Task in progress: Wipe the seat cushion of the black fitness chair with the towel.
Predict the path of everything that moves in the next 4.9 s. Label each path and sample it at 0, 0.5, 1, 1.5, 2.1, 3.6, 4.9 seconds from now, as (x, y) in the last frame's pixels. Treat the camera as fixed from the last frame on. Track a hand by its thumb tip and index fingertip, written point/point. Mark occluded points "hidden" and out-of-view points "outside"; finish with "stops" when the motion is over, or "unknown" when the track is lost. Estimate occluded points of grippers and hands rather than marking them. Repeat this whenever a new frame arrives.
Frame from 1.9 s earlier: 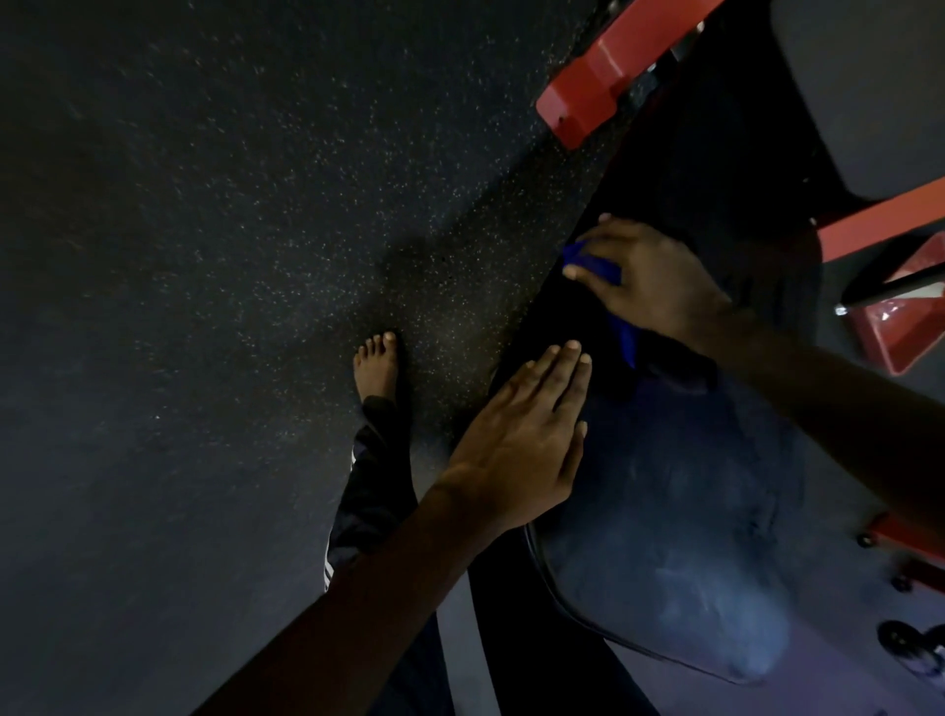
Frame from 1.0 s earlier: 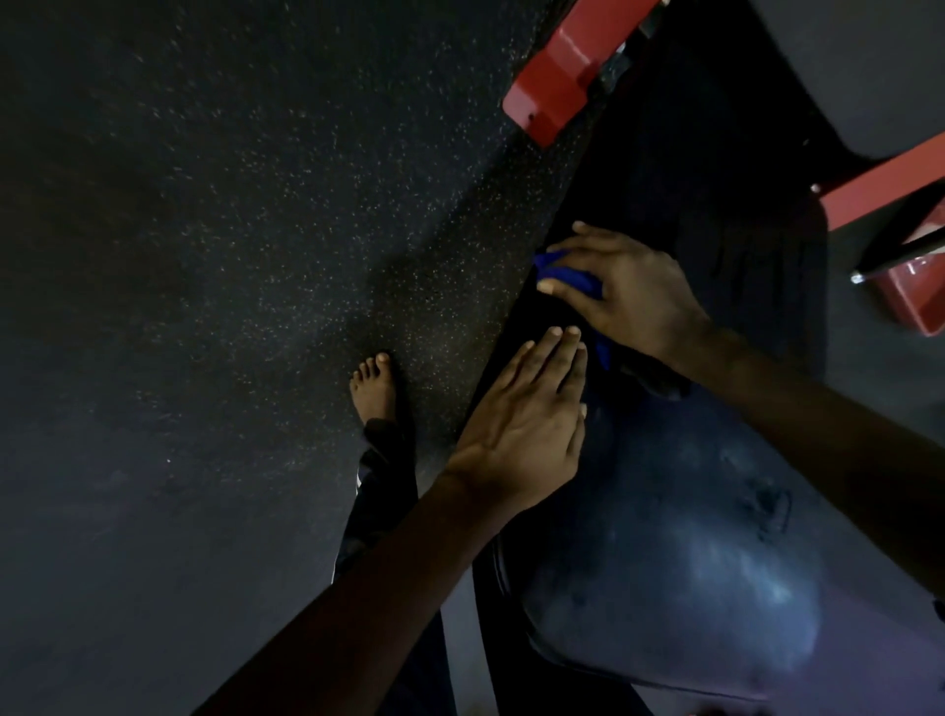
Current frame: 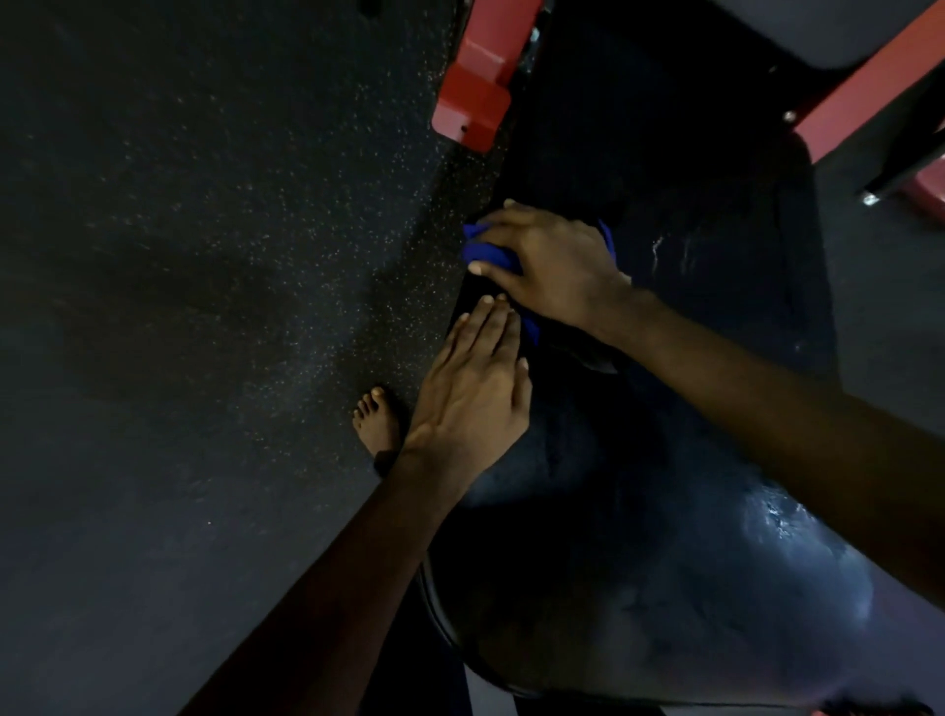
blue and black towel: (543, 283) (558, 252) (553, 231) (599, 263) (627, 319) (689, 414) (723, 485)
left hand: (519, 356)/(501, 308) (525, 355)/(508, 291) (522, 356)/(508, 293) (524, 355)/(509, 293) (517, 357)/(507, 296) (542, 359)/(521, 293) (583, 318)/(582, 269)
right hand: (476, 265)/(474, 239) (499, 237)/(493, 207) (493, 194)/(492, 169) (552, 217)/(555, 183) (583, 270)/(588, 236) (662, 347)/(660, 322) (710, 454)/(720, 414)

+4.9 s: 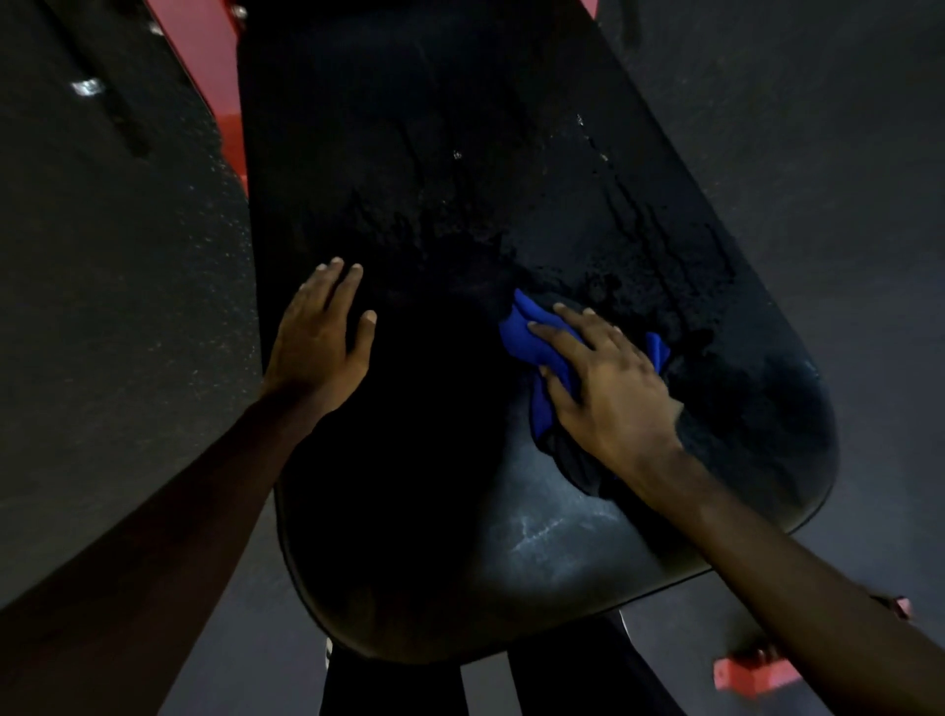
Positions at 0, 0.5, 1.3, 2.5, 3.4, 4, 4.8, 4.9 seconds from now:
blue and black towel: (579, 381) (545, 366) (632, 336) (594, 386) (573, 309) (674, 368) (729, 403) (720, 364)
left hand: (367, 313)/(352, 268) (367, 315)/(352, 268) (367, 313)/(352, 267) (445, 336)/(436, 292) (445, 338)/(437, 293) (450, 335)/(441, 291) (541, 327)/(532, 277) (542, 327)/(533, 277)
right hand: (551, 361)/(544, 317) (503, 355)/(495, 315) (606, 310)/(606, 272) (563, 366)/(552, 328) (536, 294)/(528, 261) (652, 343)/(646, 304) (689, 356)/(683, 320) (682, 321)/(676, 290)

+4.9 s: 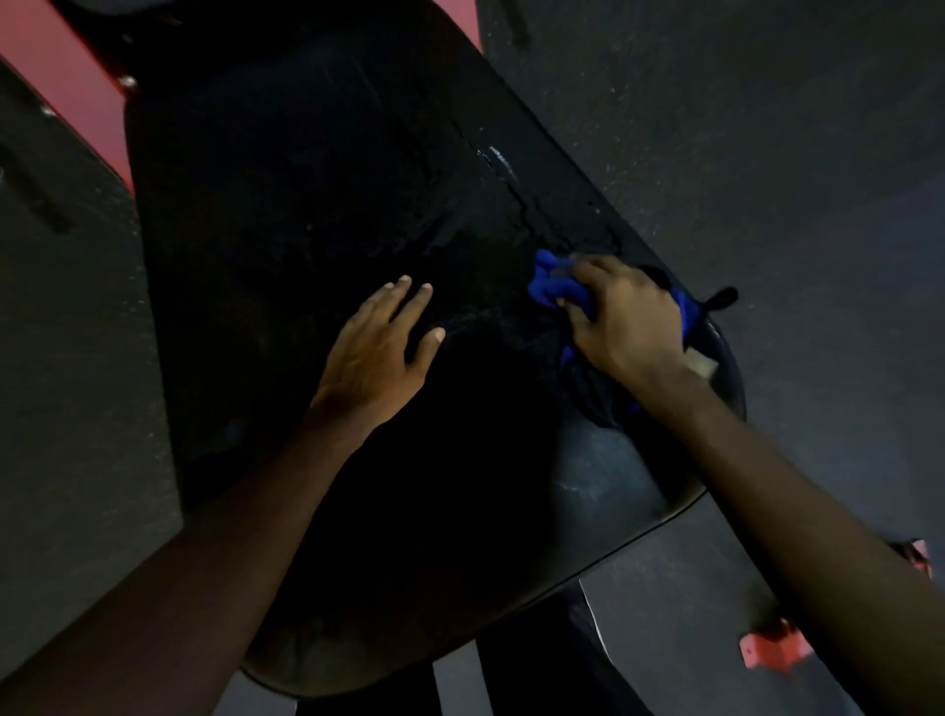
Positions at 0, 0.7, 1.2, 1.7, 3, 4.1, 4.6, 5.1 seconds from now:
blue and black towel: (613, 334) (645, 310) (664, 311) (663, 315) (510, 291) (406, 293) (424, 272) (472, 239)
left hand: (436, 328)/(423, 281) (437, 331)/(424, 282) (438, 328)/(423, 282) (437, 330)/(423, 284) (330, 327)/(326, 296) (287, 338)/(280, 302) stops
right hand: (568, 298)/(558, 269) (605, 262)/(605, 237) (630, 271)/(625, 246) (624, 276)/(622, 249) (462, 262)/(460, 237) (355, 282)/(349, 249) (376, 247)/(372, 219) (430, 221)/(430, 196)

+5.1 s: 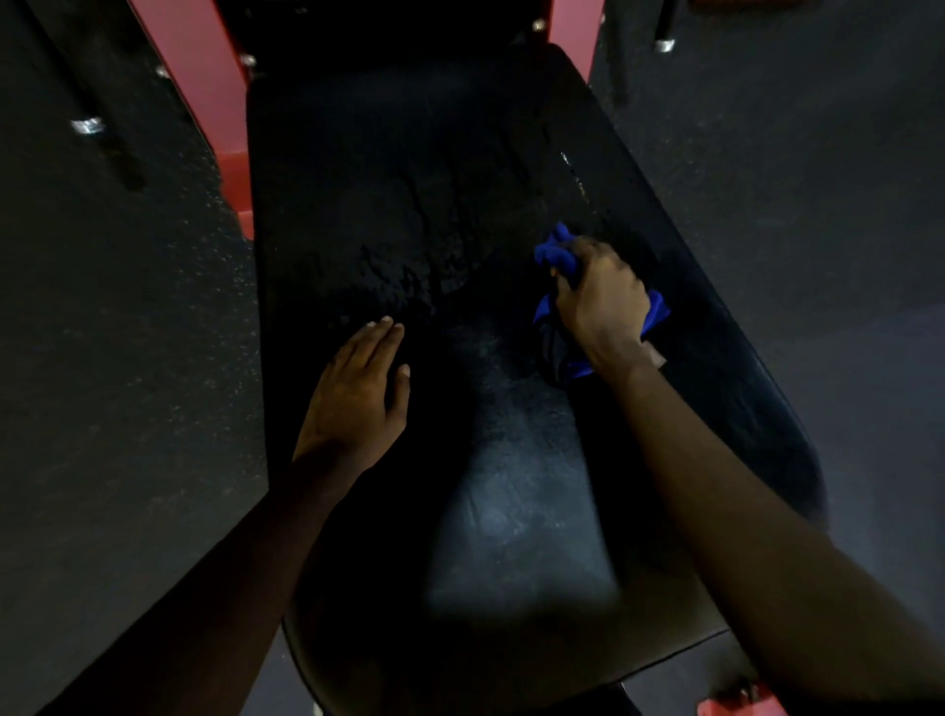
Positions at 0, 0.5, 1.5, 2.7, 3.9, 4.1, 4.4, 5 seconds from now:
blue and black towel: (591, 304) (552, 292) (428, 341) (385, 390) (325, 453) (312, 377) (301, 491) (287, 479)
left hand: (399, 366)/(391, 326) (399, 365)/(391, 326) (310, 377)/(291, 334) (299, 382)/(263, 327) (228, 385)/(256, 316) (234, 373)/(259, 314) (231, 355)/(257, 295) (274, 299)/(299, 254)
right hand: (554, 279)/(556, 254) (521, 257)/(525, 233) (383, 317)/(375, 289) (333, 370)/(321, 346) (293, 424)/(285, 393) (269, 360)/(262, 331) (264, 470)/(250, 438) (265, 450)/(261, 408)

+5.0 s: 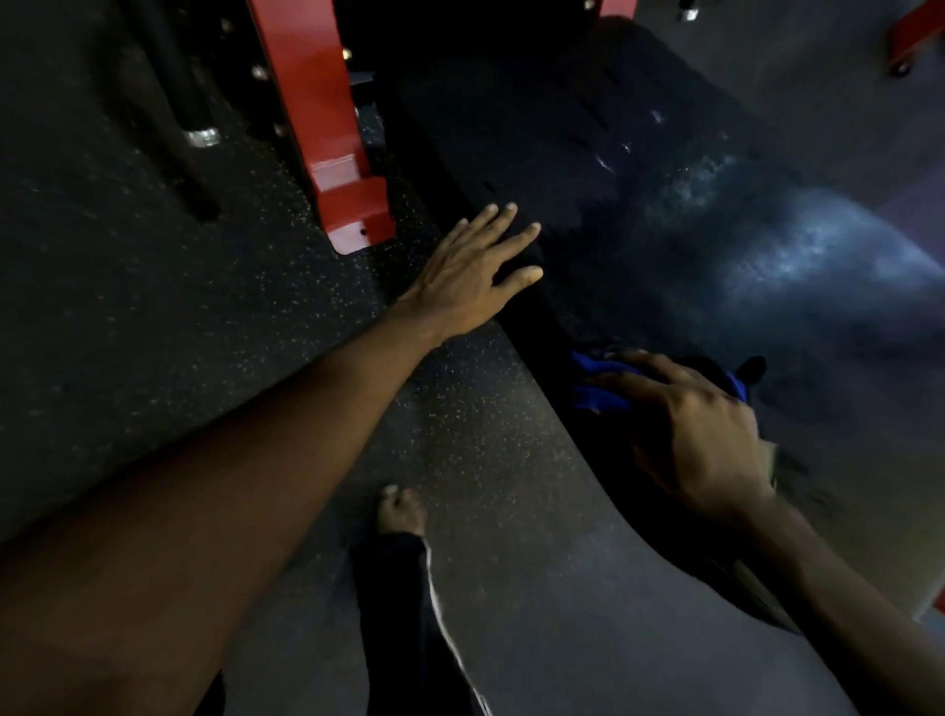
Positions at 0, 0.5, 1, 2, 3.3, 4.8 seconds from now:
blue and black towel: (667, 428) (662, 435) (587, 325) (551, 307) (580, 354) (502, 236)
left hand: (530, 272)/(529, 225) (526, 269)/(529, 225) (501, 250)/(539, 202) (474, 218)/(516, 172) (460, 174)/(488, 142) (448, 137)/(483, 116)
right hand: (607, 414)/(588, 374) (582, 406)/(571, 373) (509, 300)/(506, 276) (489, 309)/(477, 284) (512, 299)/(517, 269) (438, 190)/(445, 169)

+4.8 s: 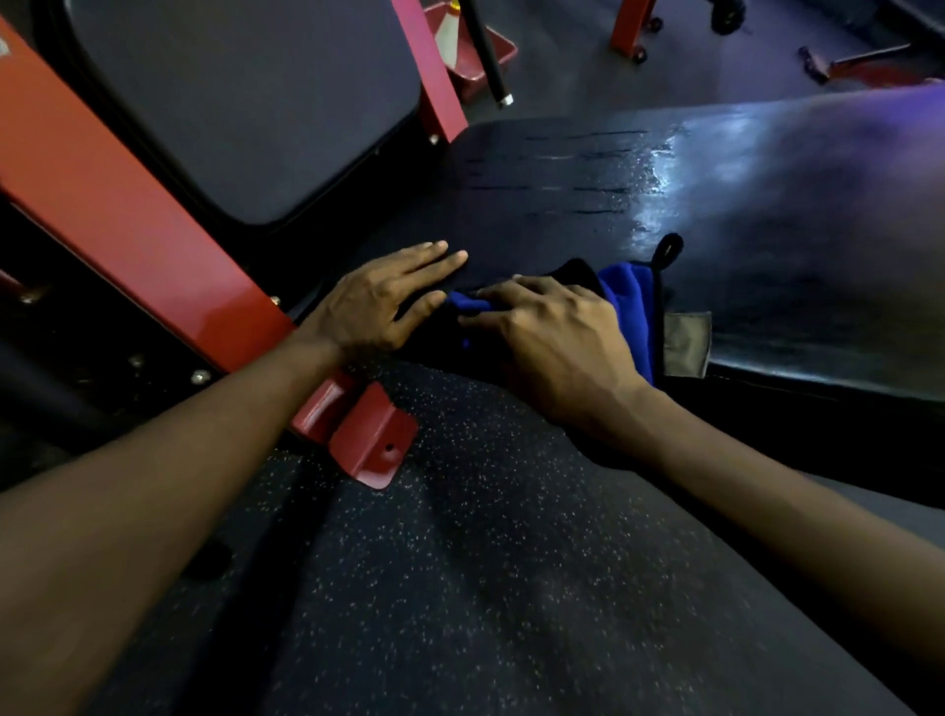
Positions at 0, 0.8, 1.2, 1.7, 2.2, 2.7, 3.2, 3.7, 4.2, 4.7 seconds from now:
blue and black towel: (583, 332) (553, 329) (546, 323) (566, 333) (587, 344) (517, 310) (434, 286) (399, 290) (430, 294) (411, 282)
left hand: (438, 289)/(452, 250) (421, 280)/(437, 245) (415, 280)/(430, 242) unknown
right hand: (480, 340)/(467, 316) (465, 343)/(447, 329) (451, 333)/(436, 319) unknown

